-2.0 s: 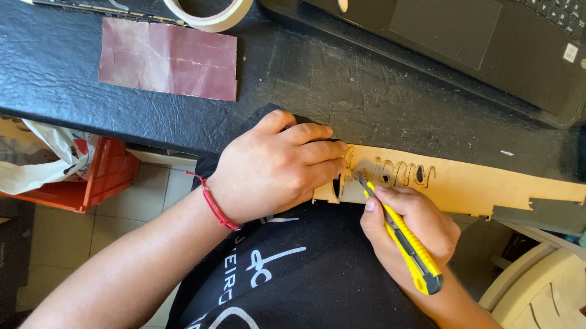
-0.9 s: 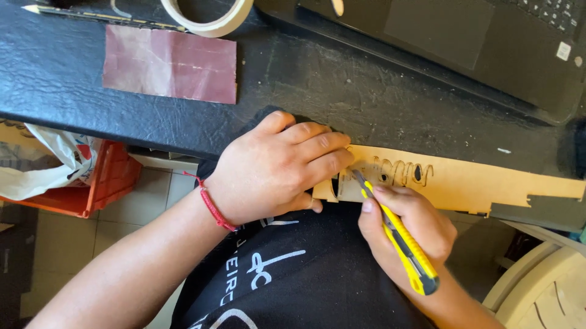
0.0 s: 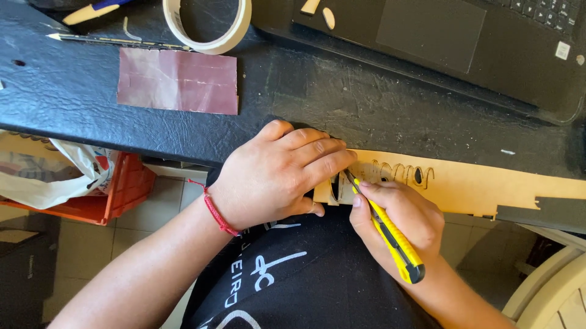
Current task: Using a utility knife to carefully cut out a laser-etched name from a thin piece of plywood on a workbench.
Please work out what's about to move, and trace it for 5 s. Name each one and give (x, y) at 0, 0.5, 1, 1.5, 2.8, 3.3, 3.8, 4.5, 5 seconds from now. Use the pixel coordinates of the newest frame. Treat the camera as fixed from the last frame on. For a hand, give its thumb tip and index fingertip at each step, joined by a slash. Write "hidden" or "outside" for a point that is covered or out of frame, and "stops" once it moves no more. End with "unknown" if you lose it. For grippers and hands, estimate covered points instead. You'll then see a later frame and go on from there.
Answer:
yellow utility knife: (385, 227) (377, 228) (371, 228) (383, 226) (399, 218) (391, 216) (402, 214) (388, 224) (404, 225)
left hand: (327, 216)/(352, 153) (333, 218)/(340, 147) (334, 211)/(337, 150) (333, 212)/(333, 155) stops
right hand: (362, 193)/(363, 190) (349, 196)/(354, 190) (347, 194)/(349, 188) (352, 192)/(353, 188) (368, 189)/(371, 181) (362, 187)/(364, 180) (372, 186)/(376, 177) (364, 191)/(368, 187) (375, 195)/(378, 187)

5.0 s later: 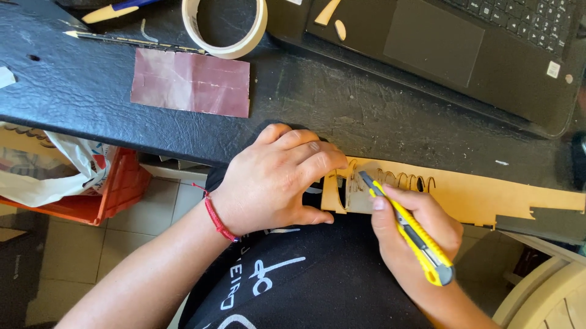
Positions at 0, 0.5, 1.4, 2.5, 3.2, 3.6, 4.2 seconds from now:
yellow utility knife: (407, 228) (400, 230) (389, 235) (397, 235) (391, 239) (409, 243) (400, 233)
left hand: (333, 223)/(342, 160) (334, 220)/(341, 161) (334, 218)/(341, 157) (336, 217)/(341, 160) (336, 220)/(338, 159) (336, 219)/(337, 162) (336, 210)/(339, 161)
right hand: (379, 199)/(383, 191) (373, 200)/(374, 195) (367, 204)/(369, 202) (374, 202)/(376, 201) (370, 207)/(371, 205) (385, 211)/(386, 205) (376, 206)/(377, 202)

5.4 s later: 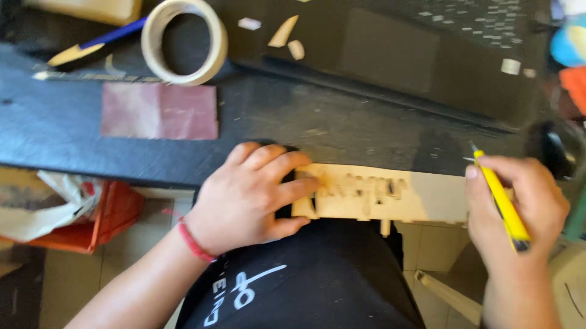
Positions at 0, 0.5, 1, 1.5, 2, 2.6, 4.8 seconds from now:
yellow utility knife: (499, 196) (484, 147) (497, 140) (497, 140) (497, 140) (497, 140) hidden
laser-etched plywood strip: (430, 196) (466, 206) (456, 200) (451, 197) (456, 196) (454, 180) (432, 173)
left hand: (310, 221)/(316, 184) (321, 223)/(323, 187) (325, 228)/(327, 191) (320, 214)/(342, 182) (326, 216)/(342, 181) (343, 187)/(352, 162) (336, 213)/(338, 157)
right hand: (477, 169)/(481, 164) (495, 158)/(490, 141) (411, 217)/(406, 198) (412, 213)/(408, 199) (417, 213)/(410, 198) (442, 167)/(440, 146) unknown

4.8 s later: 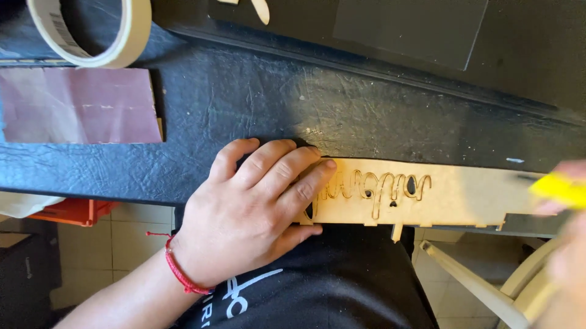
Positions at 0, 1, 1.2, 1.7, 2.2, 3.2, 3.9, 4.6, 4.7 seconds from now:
yellow utility knife: hidden (409, 246) (407, 244) (407, 245) (407, 246) (407, 241) (384, 245) stops
laser-etched plywood strip: (462, 195) (439, 178) (434, 177) (435, 177) (432, 175) (432, 174) (423, 172) (411, 168) (411, 169)
left hand: (325, 232)/(330, 161) (327, 214)/(324, 161) (326, 210)/(324, 162) (326, 212)/(324, 162) (324, 209)/(325, 161) (323, 204)/(327, 163) (316, 199)/(325, 161) (311, 190)/(323, 160) (312, 189)/(324, 160)

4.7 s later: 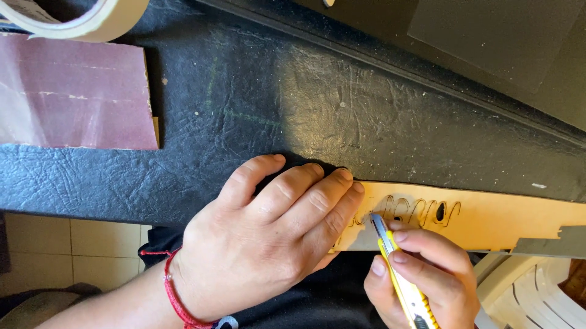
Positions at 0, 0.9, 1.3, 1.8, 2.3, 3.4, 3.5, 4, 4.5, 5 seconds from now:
yellow utility knife: (403, 277) (407, 278) (403, 279) (402, 280) (469, 306) (504, 289) (546, 276) (494, 263) (493, 274) (531, 258)
laser-etched plywood strip: (483, 219) (480, 220) (479, 220) (482, 222) (529, 248) (548, 271) (534, 260) (541, 246) (578, 252) outside
left hand: (348, 224)/(362, 188) (346, 223)/(361, 187) (345, 220)/(362, 186) (343, 223)/(363, 185) (359, 264)/(377, 193) (344, 268)/(383, 197) (334, 261)/(381, 182) (333, 253)/(382, 157) (372, 253)/(435, 225) (394, 222)/(440, 206)
right hand: (380, 259)/(401, 259) (381, 257)/(401, 258) (380, 255)/(394, 257) (378, 255)/(385, 259) (413, 258)/(442, 252) (454, 259)/(462, 245) (497, 252)/(496, 236) (440, 252)/(483, 228) (477, 244)/(494, 238) (529, 228)/(525, 226)

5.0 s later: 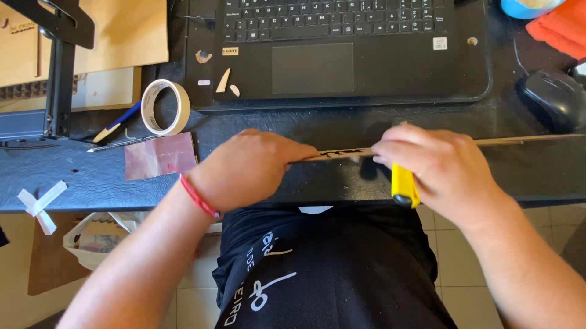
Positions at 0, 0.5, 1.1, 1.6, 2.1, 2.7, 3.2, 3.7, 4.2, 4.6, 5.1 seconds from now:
yellow utility knife: (404, 175) (398, 152) (394, 155) (393, 153) (397, 156) (387, 157) (384, 155) outside (485, 74) stops
laser-etched plywood strip: (421, 147) (431, 138) (436, 139) (436, 139) (431, 140) (418, 140) (422, 140) (394, 143) (395, 159) (379, 184) (392, 188)
left hand: (285, 164)/(319, 157) (302, 147)/(301, 142) (313, 145)/(313, 145) (317, 151)/(327, 134) (295, 143)/(293, 145) (294, 148)/(286, 148) (291, 150)/(283, 148) (280, 159)/(284, 142) (269, 174)/(268, 158) (257, 192)/(261, 185) (262, 200)/(268, 189)
right hand: (398, 159)/(375, 154) (401, 143)/(378, 131) (394, 147)/(381, 135) (382, 144)/(387, 134) (379, 144)/(390, 136) (399, 153)/(388, 141) (390, 148)/(382, 138) (553, 6)/(547, 36) (487, 15)/(502, 22) outside outside

